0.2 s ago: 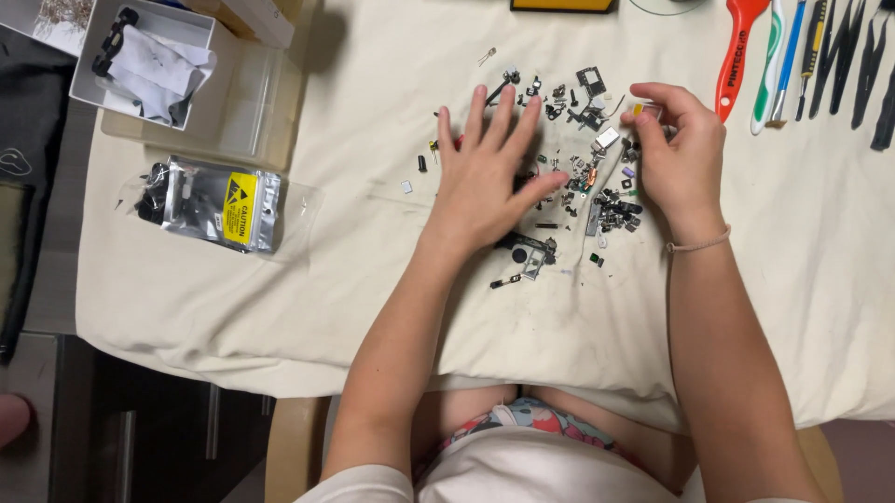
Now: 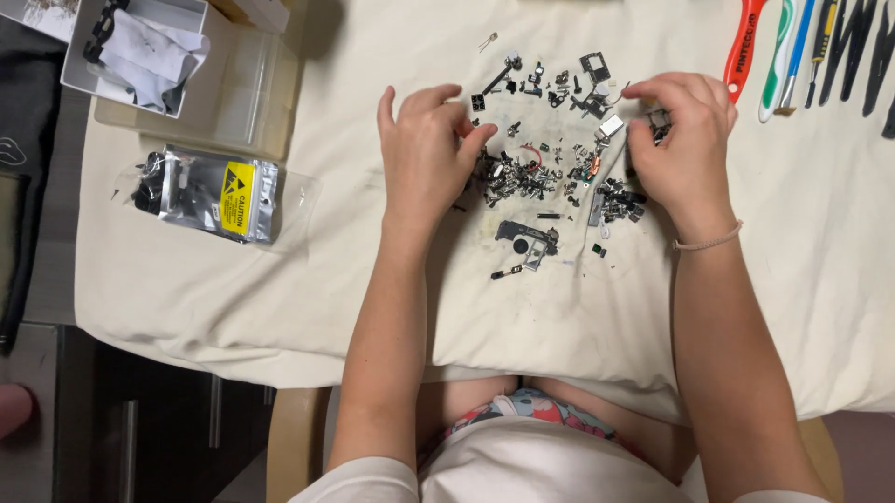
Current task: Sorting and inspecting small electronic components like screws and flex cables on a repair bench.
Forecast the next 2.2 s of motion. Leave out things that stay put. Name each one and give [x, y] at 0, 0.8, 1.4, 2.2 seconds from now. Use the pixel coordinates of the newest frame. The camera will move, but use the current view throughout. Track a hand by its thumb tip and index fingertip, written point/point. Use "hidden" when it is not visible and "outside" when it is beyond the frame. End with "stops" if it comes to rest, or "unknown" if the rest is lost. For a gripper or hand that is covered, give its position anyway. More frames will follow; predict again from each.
pile of tiny screws and metal parts: [517, 179] [516, 180] [528, 180] [536, 181]
left hand: [493, 134]/[470, 145] [514, 181]/[437, 76] [515, 139]/[458, 61] [535, 129]/[508, 74]
right hand: [640, 124]/[622, 102] [568, 174]/[533, 157] [754, 84]/[751, 54] [892, 94]/[882, 91]

